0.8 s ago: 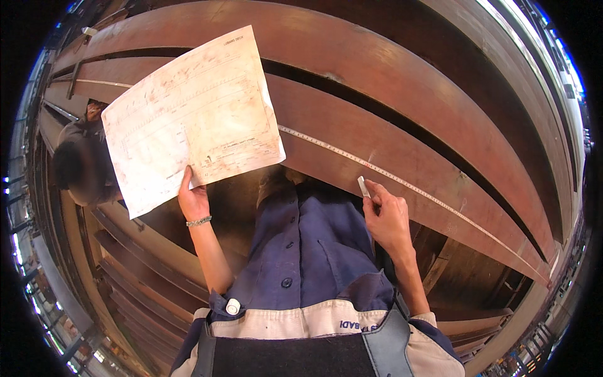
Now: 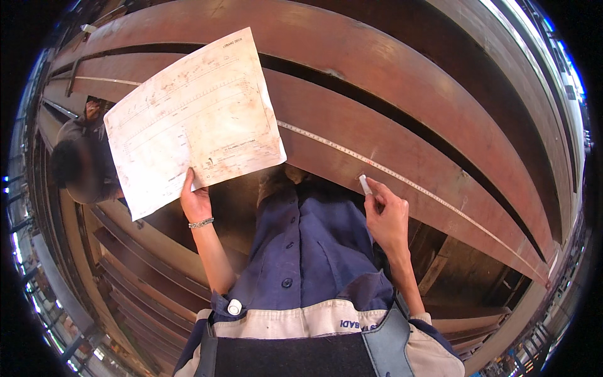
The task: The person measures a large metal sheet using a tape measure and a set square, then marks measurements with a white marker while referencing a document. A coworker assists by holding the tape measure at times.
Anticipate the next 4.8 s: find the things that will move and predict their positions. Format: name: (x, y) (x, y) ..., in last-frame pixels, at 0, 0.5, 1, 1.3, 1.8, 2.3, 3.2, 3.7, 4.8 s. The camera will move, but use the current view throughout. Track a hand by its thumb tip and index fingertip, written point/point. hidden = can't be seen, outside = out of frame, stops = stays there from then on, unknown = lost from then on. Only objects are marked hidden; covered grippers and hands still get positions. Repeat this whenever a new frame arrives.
stained paper drawing: (189, 121) (192, 116) (191, 117) (190, 117) (188, 122) (188, 123) (185, 117) (203, 105) (205, 111)
white chalk marker stick: (366, 185) (366, 187) (373, 187) (377, 196) (385, 152) (391, 142) (418, 113) (382, 107) (359, 99)
left hand: (188, 169)/(192, 163) (189, 166)/(193, 159) (189, 168)/(193, 160) (189, 167)/(192, 160) (186, 170)/(190, 164) (185, 172)/(187, 165) (200, 157)/(197, 152) (210, 148)/(210, 145) (211, 150)/(212, 149)
right hand: (372, 197)/(373, 182) (370, 197)/(372, 182) (376, 197)/(378, 183) (381, 203)/(381, 191) (390, 161)/(391, 148) (400, 150)/(399, 139) (422, 105)/(413, 114) (381, 96)/(375, 102) (358, 90)/(351, 97)

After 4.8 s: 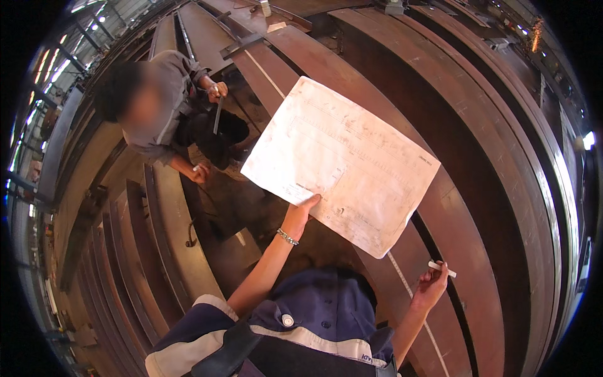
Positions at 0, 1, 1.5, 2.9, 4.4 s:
stained paper drawing: (342, 162) (248, 133) (255, 121) (266, 115) (257, 122)
white chalk marker stick: (442, 270) (448, 288) (424, 268) (388, 219) (399, 216)
left hand: (319, 197)/(317, 193) (236, 170)/(237, 165) (237, 149)/(240, 146) (241, 134)/(245, 132) (233, 143)/(237, 142)
right hand: (447, 264)/(439, 262) (450, 282)/(447, 281) (424, 262)/(417, 260) (379, 216)/(378, 219) (392, 211)/(389, 214)

